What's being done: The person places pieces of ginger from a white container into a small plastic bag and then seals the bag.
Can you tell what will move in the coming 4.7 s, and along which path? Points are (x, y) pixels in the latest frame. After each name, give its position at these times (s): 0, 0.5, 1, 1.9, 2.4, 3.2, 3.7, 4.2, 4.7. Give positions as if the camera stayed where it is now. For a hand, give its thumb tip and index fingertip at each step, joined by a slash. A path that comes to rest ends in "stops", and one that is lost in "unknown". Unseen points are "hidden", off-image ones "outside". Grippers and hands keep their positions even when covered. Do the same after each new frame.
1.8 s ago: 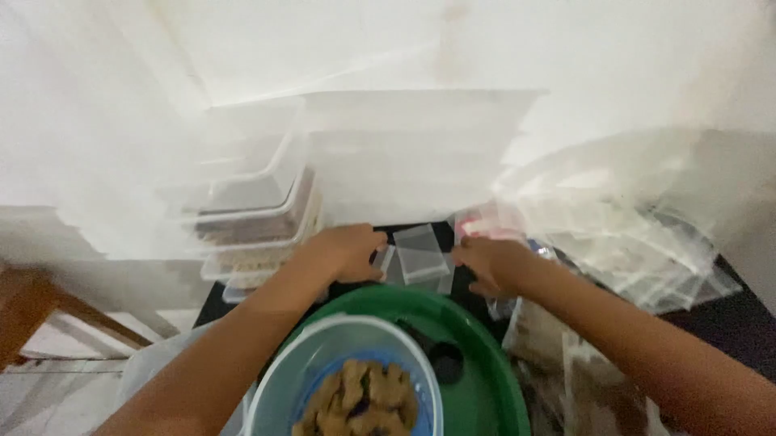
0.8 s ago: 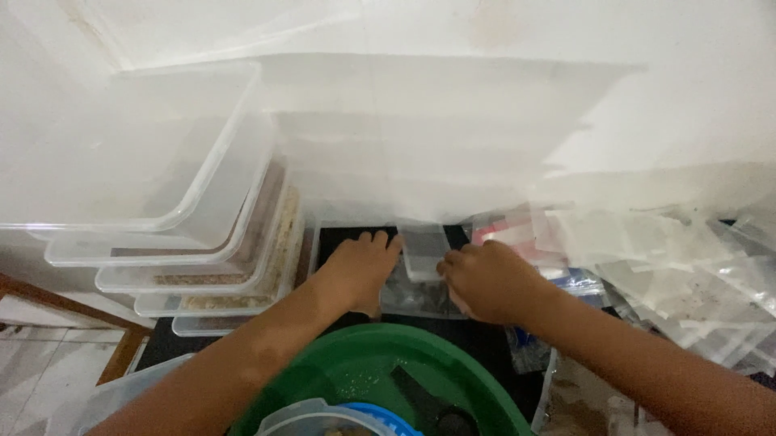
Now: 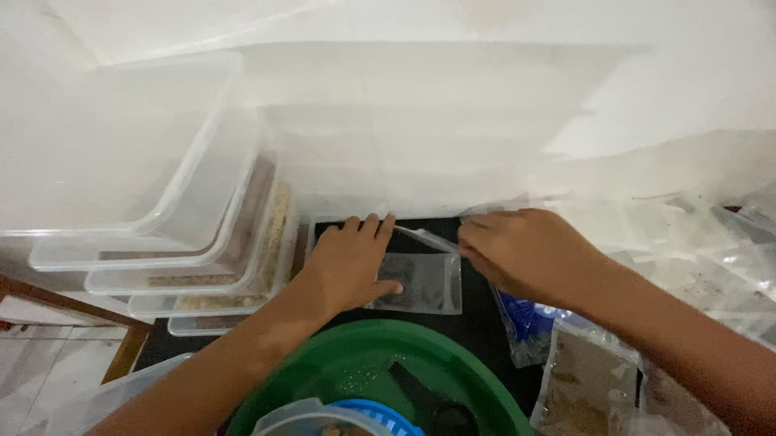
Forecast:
small clear zip bag: (430, 240) outside hidden hidden hidden hidden hidden hidden hidden
left hand: (402, 286)/(391, 218) outside/(474, 380) unknown
right hand: (468, 249)/(473, 249) (548, 431)/(534, 420) unknown

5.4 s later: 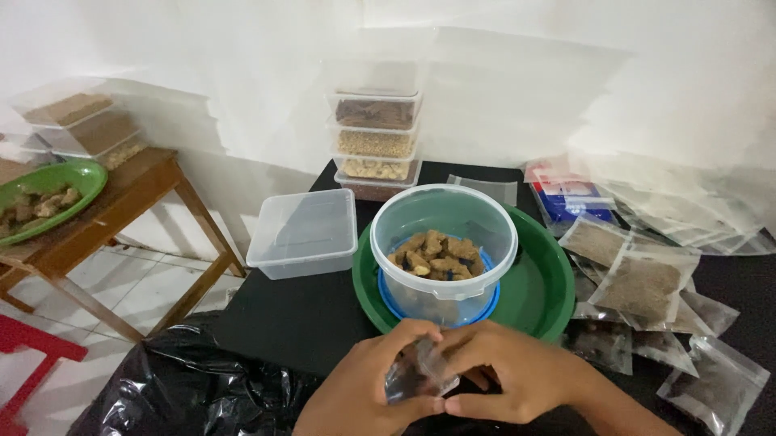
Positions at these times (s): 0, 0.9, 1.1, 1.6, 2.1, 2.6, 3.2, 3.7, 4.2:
small clear zip bag: (417, 373) (363, 336) (378, 338) (411, 366) (417, 368) (381, 339) (429, 245) (484, 237) (473, 233)
round translucent white container: (444, 248) (448, 250) (445, 248) (453, 251) (455, 269) (462, 279) stops
knobby ginger piece: hidden hidden hidden hidden hidden hidden (488, 199) (514, 181) (483, 202)
left hand: (452, 387)/(447, 341) (363, 311)/(349, 260) (386, 330)/(375, 270) (446, 369)/(428, 299) (449, 376)/(436, 309) (411, 333)/(387, 267) (453, 253)/(443, 211) (520, 244)/(497, 189) (500, 250)/(476, 197)
right hand: (440, 401)/(433, 409) (463, 323)/(442, 299) (467, 314)/(458, 314) (447, 368)/(459, 310) (449, 308)/(456, 301) (430, 308)/(438, 291) (493, 198)/(485, 189) (528, 182)/(513, 159) (497, 206)/(487, 189)

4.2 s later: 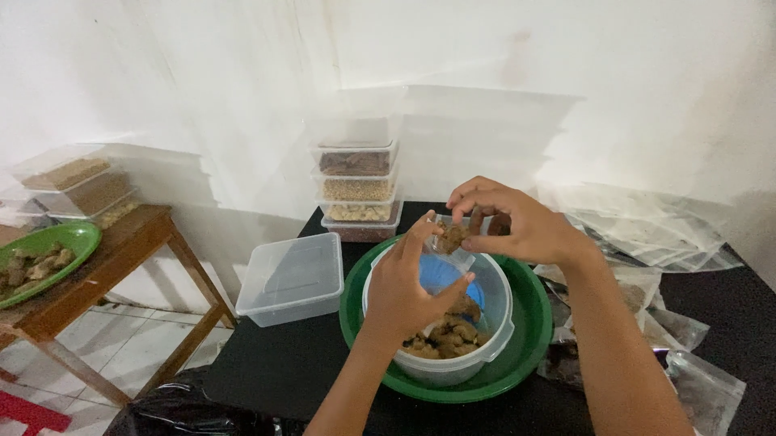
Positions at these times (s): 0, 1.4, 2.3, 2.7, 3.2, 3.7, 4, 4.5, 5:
small clear zip bag: (444, 264) (454, 266) (448, 263) (447, 264) (451, 266) (453, 261) (455, 266) (445, 248) (423, 250)
knobby ginger piece: (450, 236) (435, 274) (443, 284) (444, 287) (442, 290) (444, 288) (448, 292) (431, 261) (429, 270)
left hand: (470, 278)/(444, 232) (474, 281)/(450, 217) (457, 264)/(456, 259) (458, 269)/(458, 271) (451, 272)/(454, 273) (455, 271)/(456, 270) (451, 279)/(453, 284) (451, 266)/(439, 224) (448, 266)/(447, 210)
right hand: (462, 239)/(452, 224) (450, 248)/(450, 264) (459, 242)/(467, 269) (464, 257)/(465, 280) (460, 255)/(464, 270) (464, 250)/(470, 262) (460, 248)/(468, 267) (454, 239)/(467, 254) (422, 254)/(467, 269)

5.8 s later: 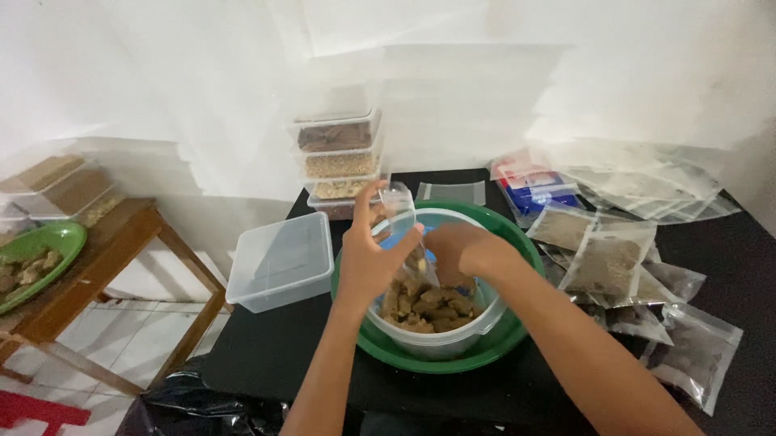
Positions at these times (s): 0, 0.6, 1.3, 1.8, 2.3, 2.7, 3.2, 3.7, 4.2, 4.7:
small clear zip bag: (406, 235) (421, 252) (428, 259) (408, 245) (396, 241) (393, 226) (393, 225) (405, 231) (398, 222) (383, 227)
round translucent white container: (434, 283) (434, 283) (434, 283) (434, 283) (434, 283) (434, 283) (434, 283) (434, 283) (444, 271) (440, 268)
knobby ginger piece: (412, 260) (416, 263) (419, 267) (412, 284) (407, 270) (409, 252) (407, 254) (413, 260) (416, 243) (403, 245)
brown ginger piece: hidden hidden (457, 213) (452, 231) hidden hidden hidden hidden hidden hidden
left hand: (424, 223)/(382, 174) (440, 252)/(415, 197) (453, 270)/(433, 210) (432, 233)/(390, 184) (413, 210)/(365, 196) (392, 192)/(355, 188) (405, 219)/(373, 193) (420, 225)/(373, 190) (407, 227)/(356, 197) (387, 224)/(334, 209)
right hand: (452, 275)/(441, 262) (447, 245)/(456, 247) (450, 207)/(465, 213) (453, 232)/(464, 232) (420, 213)/(428, 251) (409, 230)/(416, 243) (431, 271)/(425, 260) (455, 290)/(460, 281) (454, 266)/(435, 256) (437, 290)/(438, 281)

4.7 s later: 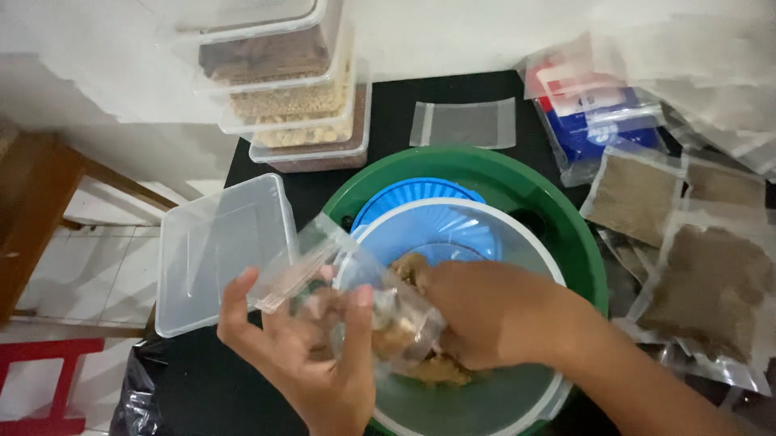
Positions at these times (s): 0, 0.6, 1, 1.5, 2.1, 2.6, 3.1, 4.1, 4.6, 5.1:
small clear zip bag: (352, 297) (343, 299) (341, 318) (375, 385) (410, 394) (405, 350) (437, 370) (460, 336) (455, 369) (456, 386)
round translucent white container: (451, 321) (464, 326) (458, 318) (450, 363) stops
knobby ginger piece: (390, 335) (380, 340) (385, 365) (395, 430) outside hidden hidden hidden hidden (438, 424)
ginger piece with pale cut end: hidden hidden hidden (474, 284) (490, 315) (458, 302) (493, 335) (451, 369) (438, 379) (460, 382)
left hand: (359, 287)/(256, 276) (360, 286)/(285, 260) (348, 290)/(274, 283) (316, 343)/(270, 313) (339, 312)/(322, 286) (470, 341)/(335, 242) (515, 382)/(403, 261) (489, 328)/(460, 269) (510, 353)/(435, 277) (437, 307)/(438, 278)
right hand: (446, 343)/(447, 329) (444, 323)/(449, 341) (406, 316)/(402, 297) (453, 315)/(465, 288) (412, 347)/(435, 354) (406, 309)/(426, 325) (484, 364)/(479, 319) (481, 303)/(482, 297) (472, 349)/(484, 327) (493, 357)/(523, 379)

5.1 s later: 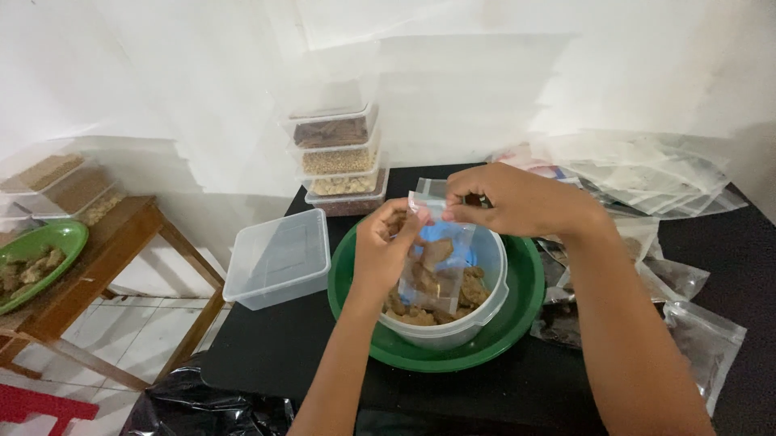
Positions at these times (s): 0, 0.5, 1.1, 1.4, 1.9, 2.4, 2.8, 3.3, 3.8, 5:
small clear zip bag: (434, 254) (432, 253) (441, 261) (437, 252) (442, 244) (437, 241) (436, 243) (431, 229) (427, 224) (757, 281)
knobby ginger piece: (424, 281) (427, 274) (438, 279) (434, 275) (441, 267) (435, 264) (431, 266) (429, 260) (430, 260) (738, 294)
ginger piece with pale cut end: (436, 252) (437, 247) (446, 251) (443, 248) (447, 240) (442, 239) (437, 243) (426, 228) (435, 228) (761, 285)
left hand: (424, 211)/(426, 207) (423, 209)/(417, 230) (442, 220)/(438, 238) (428, 211)/(439, 223) (422, 210)/(427, 215) (417, 210)/(423, 217) (422, 207)/(430, 217) (451, 229)/(447, 228) (447, 231)/(427, 215) (676, 313)/(662, 311)
right hand: (447, 211)/(464, 230) (446, 218)/(454, 227) (442, 221)/(453, 235) (456, 216)/(467, 229) (460, 209)/(470, 217) (452, 211)/(463, 218) (442, 221)/(447, 229) (433, 206)/(442, 213) (439, 264)/(447, 248) (751, 302)/(773, 284)

